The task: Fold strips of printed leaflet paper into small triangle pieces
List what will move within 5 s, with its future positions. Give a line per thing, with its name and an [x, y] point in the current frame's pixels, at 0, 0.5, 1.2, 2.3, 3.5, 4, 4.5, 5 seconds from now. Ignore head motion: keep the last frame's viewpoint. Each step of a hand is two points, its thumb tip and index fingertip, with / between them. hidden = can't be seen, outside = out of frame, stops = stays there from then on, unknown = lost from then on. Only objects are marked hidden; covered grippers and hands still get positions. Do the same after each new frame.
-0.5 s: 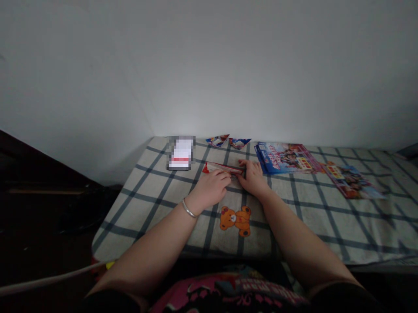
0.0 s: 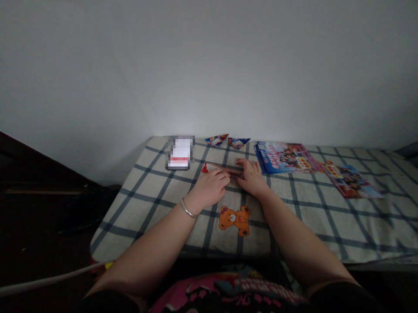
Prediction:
folded printed leaflet paper: [226, 170] [225, 170] [225, 170] [225, 176] [226, 173] [228, 169] [232, 170] [228, 186]
left hand: [225, 186]/[229, 184] [224, 186]/[231, 181] [225, 185]/[232, 179] [220, 187]/[226, 171] [221, 175]/[220, 173] [215, 172]/[216, 169] [220, 175]/[225, 175] [222, 185]/[237, 176]
right hand: [238, 176]/[236, 165] [245, 175]/[237, 165] [238, 174]/[235, 167] [233, 179]/[229, 174] [233, 176]/[229, 175] [241, 170]/[237, 169] [242, 170]/[237, 169] [233, 174]/[230, 174]

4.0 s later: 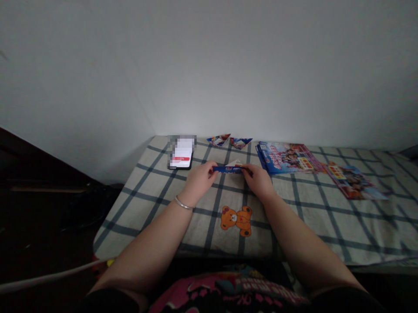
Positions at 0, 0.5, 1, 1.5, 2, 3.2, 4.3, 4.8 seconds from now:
folded printed leaflet paper: [230, 169] [233, 170] [229, 186] [232, 184] [227, 173] stops
left hand: [216, 172]/[218, 169] [222, 175]/[227, 175] [224, 185]/[239, 176] [226, 185]/[228, 184] [218, 174]/[219, 173] [222, 181]/[231, 176] stops
right hand: [243, 170]/[239, 169] [243, 170]/[239, 169] [234, 174]/[231, 174] [231, 181]/[230, 170] [236, 175]/[232, 172] [236, 177]/[233, 174] [237, 175]/[234, 173] [235, 176]/[231, 175]

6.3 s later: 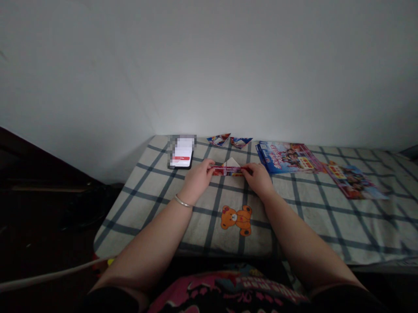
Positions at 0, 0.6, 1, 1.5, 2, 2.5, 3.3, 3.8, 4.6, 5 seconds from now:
folded printed leaflet paper: [229, 170] [229, 168] [229, 169] [229, 169] [237, 170] stops
left hand: [213, 170]/[214, 164] [225, 183]/[233, 174] [227, 186]/[231, 176] [228, 190]/[233, 185] [228, 184]/[230, 183] [226, 184]/[230, 185] [227, 186]/[233, 182] [230, 188]/[235, 183] [227, 185]/[228, 184] [228, 188]/[234, 182]
right hand: [242, 170]/[240, 170] [237, 174]/[238, 170] [243, 175]/[234, 175] [239, 178]/[235, 179] [236, 182]/[234, 182] [236, 180]/[237, 182] [236, 177]/[235, 176] [236, 175]/[235, 167] stops

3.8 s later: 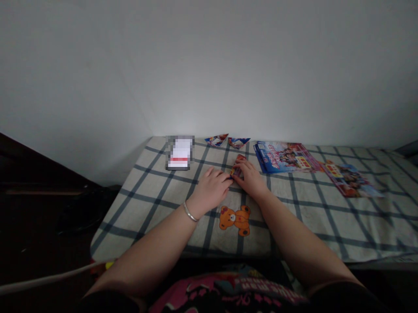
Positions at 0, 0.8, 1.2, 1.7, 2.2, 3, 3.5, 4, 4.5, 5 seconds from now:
folded printed leaflet paper: [235, 171] [235, 172] [236, 171] [236, 172] [236, 170] [229, 169] [227, 168] [232, 169] [227, 171] [224, 172]
left hand: [228, 188]/[233, 184] [225, 186]/[227, 184] [226, 188]/[233, 183] [226, 187]/[232, 182] [224, 185]/[230, 184] [223, 180]/[221, 172] [221, 178]/[221, 172] [219, 174]/[220, 173] [214, 171]/[217, 171] [223, 180]/[224, 176]
right hand: [234, 175]/[233, 168] [234, 176]/[234, 167] [235, 175]/[233, 166] [236, 177]/[236, 161] [241, 176]/[241, 159] [238, 176]/[236, 160] [236, 175]/[239, 153] [241, 169]/[239, 158] [237, 176]/[229, 174] [235, 180]/[229, 178]

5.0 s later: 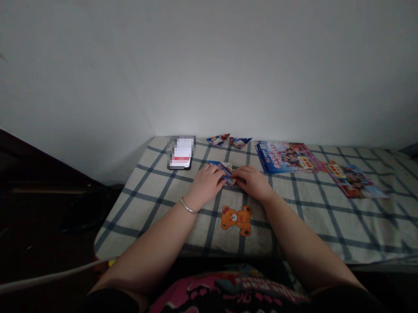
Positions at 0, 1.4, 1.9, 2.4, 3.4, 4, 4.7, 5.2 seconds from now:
left hand: [225, 180]/[225, 176] [230, 193]/[231, 193] [230, 191]/[230, 192] [231, 191]/[234, 186] [231, 188]/[230, 188] [229, 189]/[232, 186] [231, 188]/[231, 189] [228, 182]/[231, 182]
right hand: [236, 180]/[230, 178] [235, 181]/[234, 181] [234, 179]/[234, 179] [234, 178]/[234, 174] [234, 177]/[234, 175] [234, 180]/[232, 170] [240, 174]/[237, 161] [242, 171]/[239, 161]

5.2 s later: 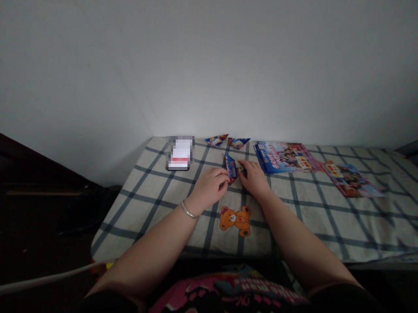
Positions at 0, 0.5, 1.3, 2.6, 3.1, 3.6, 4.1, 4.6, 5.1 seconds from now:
folded printed leaflet paper: [231, 170] [226, 170] [232, 169] [230, 176] stops
left hand: [226, 183]/[230, 182] [223, 180]/[224, 167] [228, 183]/[235, 167] [229, 183]/[230, 165] [226, 182]/[231, 163] [223, 179]/[232, 168] [221, 176]/[232, 173] [219, 176]/[230, 177] [218, 179]/[228, 180]
right hand: [240, 171]/[237, 162] [236, 176]/[231, 167] [233, 175]/[233, 160] [231, 177]/[228, 161] [236, 172]/[228, 166] [237, 175]/[230, 164] [240, 176]/[230, 170] [241, 180]/[228, 175] [240, 182]/[227, 179]

